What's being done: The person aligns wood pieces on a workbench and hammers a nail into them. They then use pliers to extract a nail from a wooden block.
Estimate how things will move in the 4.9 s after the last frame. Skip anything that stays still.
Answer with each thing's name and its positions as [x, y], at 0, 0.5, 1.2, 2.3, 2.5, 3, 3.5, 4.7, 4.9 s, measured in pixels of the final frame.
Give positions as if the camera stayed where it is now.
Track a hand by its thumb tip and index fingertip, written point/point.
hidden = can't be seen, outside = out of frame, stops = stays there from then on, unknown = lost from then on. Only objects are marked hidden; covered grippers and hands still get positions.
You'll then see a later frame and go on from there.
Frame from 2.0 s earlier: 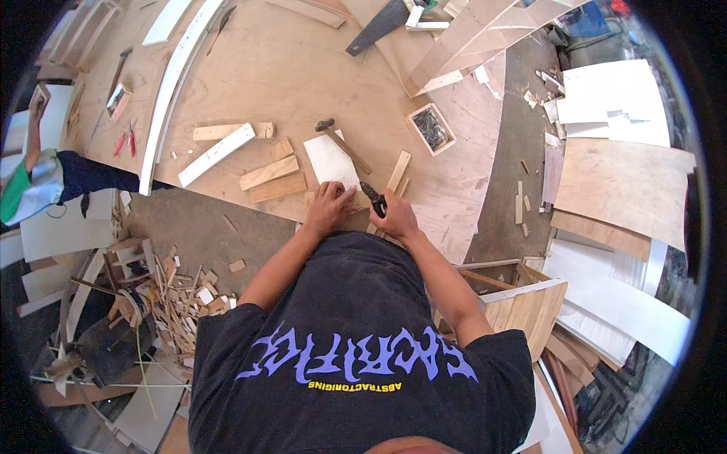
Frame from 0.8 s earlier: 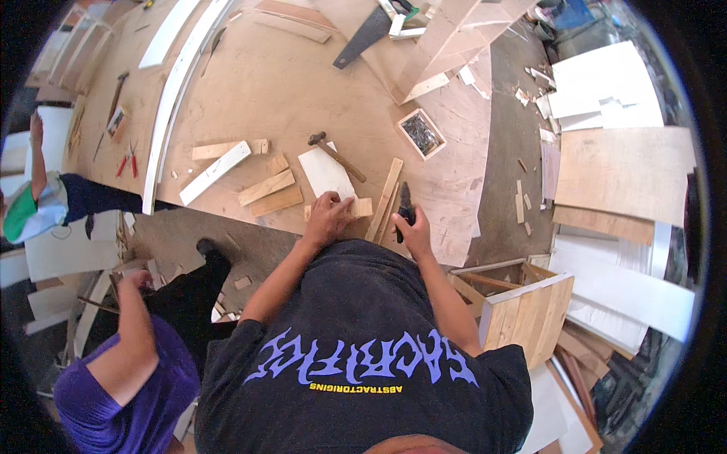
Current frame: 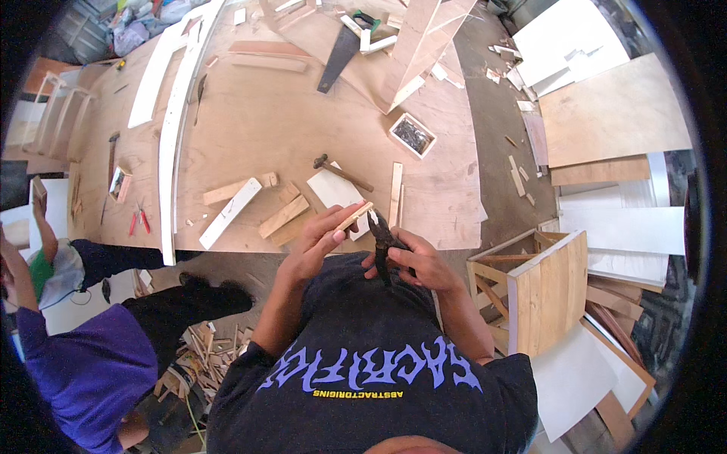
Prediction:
black pliers: [381, 241] [374, 261] [384, 258] [444, 217] [441, 215] [433, 213] [451, 237] [369, 232] [363, 231]
short bare wooden slat: [353, 217] [344, 236] [363, 220] [421, 200] [418, 197] [413, 194] [279, 158] hidden hidden
left hand: [345, 235]/[360, 206] [342, 251]/[357, 218] [362, 224]/[356, 217] [422, 205]/[413, 203] [419, 203]/[409, 202] [415, 198]/[407, 197] [287, 160]/[282, 168] [353, 204]/[365, 200] [339, 191]/[350, 187]
right hand: [389, 246]/[375, 243] [363, 274]/[360, 272] [380, 258]/[371, 275] [439, 236]/[445, 238] [437, 232]/[442, 239] [434, 227]/[440, 233] [441, 251]/[444, 251] [351, 256]/[350, 247] [350, 251]/[336, 226]

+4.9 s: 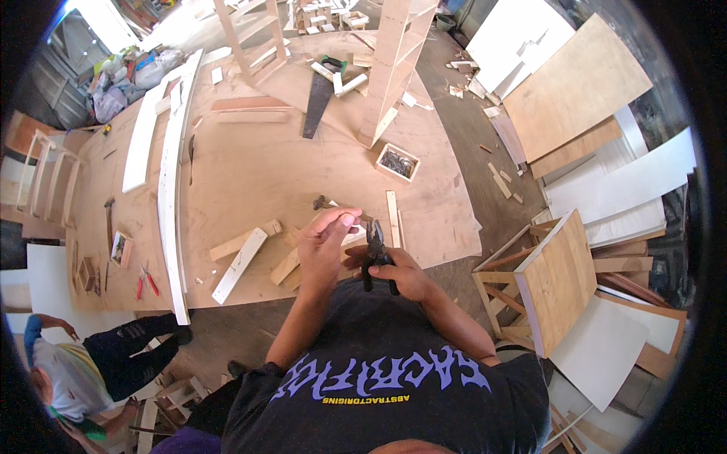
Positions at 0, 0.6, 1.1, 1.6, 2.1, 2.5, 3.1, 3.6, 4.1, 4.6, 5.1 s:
black pliers: [376, 252] [378, 258] [371, 251] [365, 247] [364, 245] [361, 244] [358, 244] [359, 250] [357, 264] [365, 252] [353, 256]
small metal nail: [365, 221] [371, 231] [361, 225] [349, 223] [350, 221] [348, 220] [343, 223] hidden hidden hidden hidden
left hand: [349, 217]/[357, 213] [360, 225]/[372, 226] [355, 220]/[360, 217] [341, 218]/[347, 218] [341, 215]/[347, 217] [341, 215]/[345, 217] [334, 217]/[341, 215] [343, 237]/[343, 222] [342, 257]/[337, 238] [340, 242]/[349, 252] [340, 236]/[348, 248]
right hand: [368, 273]/[350, 252] [378, 278]/[359, 268] [369, 266]/[363, 269] [359, 257]/[362, 269] [359, 253]/[358, 267] [358, 251]/[353, 271] [356, 254]/[356, 268] [357, 261]/[356, 273] [357, 279]/[362, 285] [356, 240]/[360, 251] [349, 239]/[348, 253]

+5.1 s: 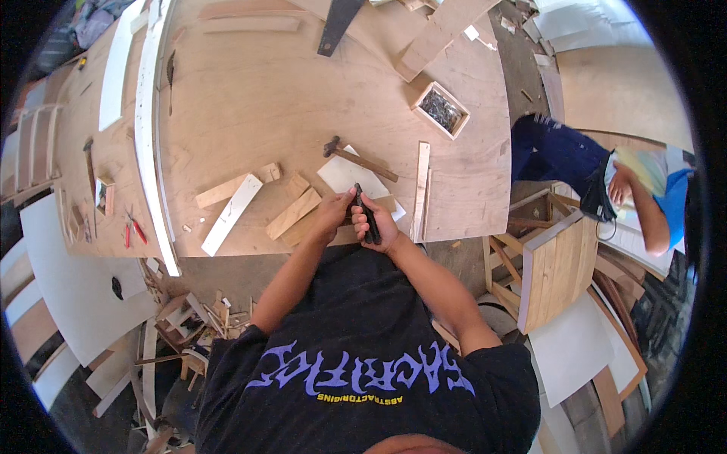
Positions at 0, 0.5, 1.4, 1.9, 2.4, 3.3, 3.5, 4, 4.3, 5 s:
black pliers: [366, 215] [374, 223] [372, 220] [374, 233] [391, 283] [460, 237] [472, 219] [464, 159] [441, 138] [435, 205]
small metal nail: hidden hidden hidden [361, 202] [379, 251] [432, 229] [447, 219] hidden hidden hidden
left hand: [354, 187]/[360, 201] [361, 188]/[367, 201] [361, 190]/[366, 199] [352, 199]/[363, 195] [373, 243]/[380, 243] [423, 224]/[425, 225] [441, 219]/[440, 217] [446, 209]/[440, 204] [434, 220]/[430, 215] [371, 217]/[359, 197]
right hand: [364, 192]/[361, 209] [369, 196]/[368, 215] [370, 196]/[369, 212] [369, 226]/[365, 250] [389, 307]/[359, 273] [444, 245]/[434, 237] [455, 226]/[447, 225] [458, 144]/[458, 155] [445, 122]/[441, 123] [436, 197]/[426, 195]

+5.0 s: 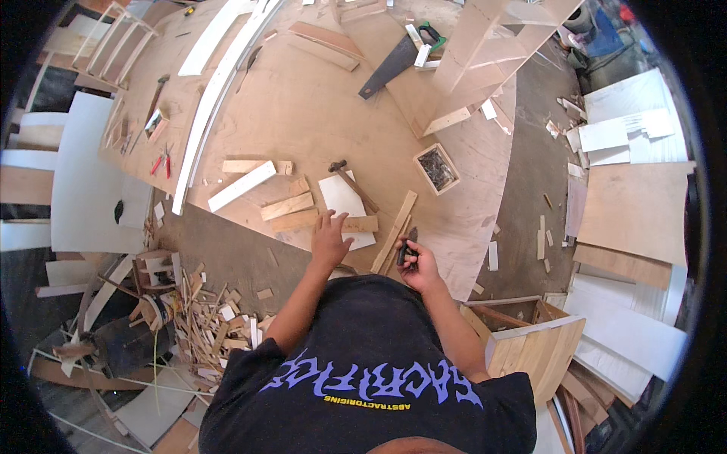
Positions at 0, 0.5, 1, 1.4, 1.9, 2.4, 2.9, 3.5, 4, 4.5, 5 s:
black pliers: [407, 249] [388, 259] [412, 244] [414, 238] [402, 232] [392, 241] [368, 233] [337, 182] [346, 182] [320, 222] [341, 253]
short bare wooden slat: [350, 225] [320, 212] [286, 206] stops
long flat wooden strip: [394, 230] [394, 230] [394, 230] [399, 229] [380, 227] [342, 246] [296, 221] [271, 189] [275, 180] [281, 182] [281, 182]
thin wooden stick: [398, 243] hidden hidden hidden [387, 240] [383, 265] [351, 249] [317, 192] [328, 185] [301, 178] [301, 178]
left hand: [348, 237]/[345, 216] [313, 229]/[308, 208] [308, 225]/[300, 203] [325, 233]/[323, 214] [369, 243]/[374, 238] [348, 249]/[351, 246] [307, 231]/[312, 223] [274, 213]/[273, 199] [279, 226]/[275, 207] [272, 219]/[267, 199] [304, 222]/[306, 205]
right hand: [410, 242]/[402, 237] [386, 250]/[384, 251] [394, 246]/[414, 247] [395, 245]/[417, 244] [375, 247]/[389, 235] [376, 247]/[377, 241] [356, 227]/[360, 224] [321, 174]/[333, 176] [336, 164]/[344, 171] [327, 202]/[321, 199] [343, 235]/[342, 231]

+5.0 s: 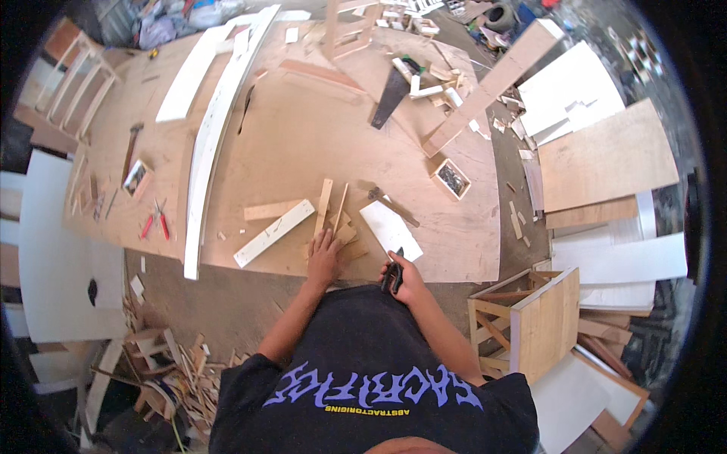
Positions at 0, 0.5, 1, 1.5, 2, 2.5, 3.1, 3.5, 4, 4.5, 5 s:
black pliers: [393, 272] [459, 287] [498, 278] [530, 245] [539, 198] [526, 162] [495, 110] [482, 85] [510, 94] [536, 155] [539, 227]
white-painted wooden block: [473, 125] [473, 125] [473, 125] [473, 125] [473, 125] [473, 125] [449, 110] [480, 98] [534, 103] [556, 170] [560, 242]
left hand: [339, 256]/[339, 240] [433, 264]/[430, 256] [480, 254]/[478, 251] [505, 218]/[504, 217] [512, 204]/[508, 203] [493, 164]/[488, 164] [456, 129]/[440, 128] [482, 112]/[471, 110] [535, 113]/[513, 111] [548, 170]/[537, 174] [550, 230]/[544, 246]
right hand: [391, 255]/[386, 253] [459, 280]/[453, 267] [498, 271]/[494, 262] [528, 234]/[527, 234] [534, 193]/[533, 193] [523, 165]/[521, 163] [490, 109]/[490, 111] [481, 87]/[479, 89] [515, 101]/[510, 103] [541, 166]/[534, 165] [541, 226]/[535, 239]

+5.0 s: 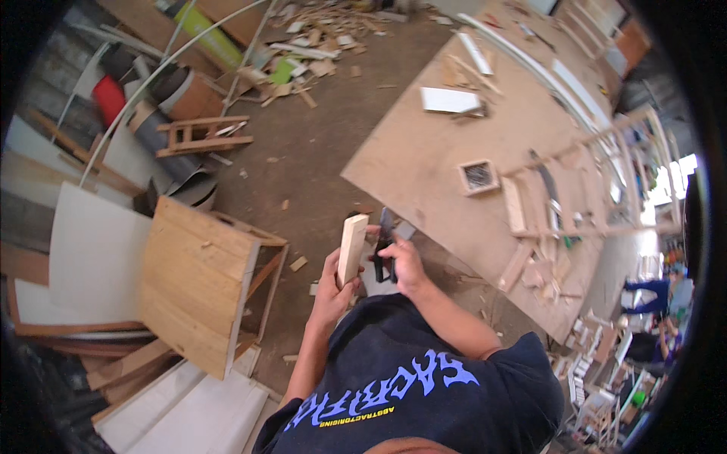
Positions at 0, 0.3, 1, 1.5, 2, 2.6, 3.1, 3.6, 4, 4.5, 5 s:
black pliers: [385, 243] [287, 97] outside outside [369, 3] [433, 59] [462, 105] [470, 84] stops
wooden-handled hammer: [473, 112] [473, 112] [473, 112] [473, 112] [473, 112] [473, 112] [473, 112] [474, 120] [459, 102] [457, 101] [452, 110]
white-painted wooden block: [351, 250] [281, 144] [256, 30] [279, 15] [357, 37] [441, 69] [449, 95] [454, 96] [454, 96] [457, 98] [456, 102]
left hand: [359, 279]/[347, 248] [293, 193]/[279, 155] [242, 74]/[267, 46] [275, 44]/[290, 31] [346, 51]/[339, 51] [434, 78]/[433, 82] [435, 105]/[448, 112] [436, 111]/[454, 112] [438, 111]/[455, 113] [441, 114]/[458, 116] [443, 117]/[459, 120]
right hand: [383, 252]/[370, 232] [328, 182]/[306, 177] [279, 67]/[278, 80] [276, 48]/[275, 53] [354, 68]/[357, 63] [397, 110]/[403, 120] [424, 154]/[435, 167] [458, 134]/[462, 143] [434, 124]/[449, 128] [426, 119]/[446, 123] [424, 129]/[442, 133]

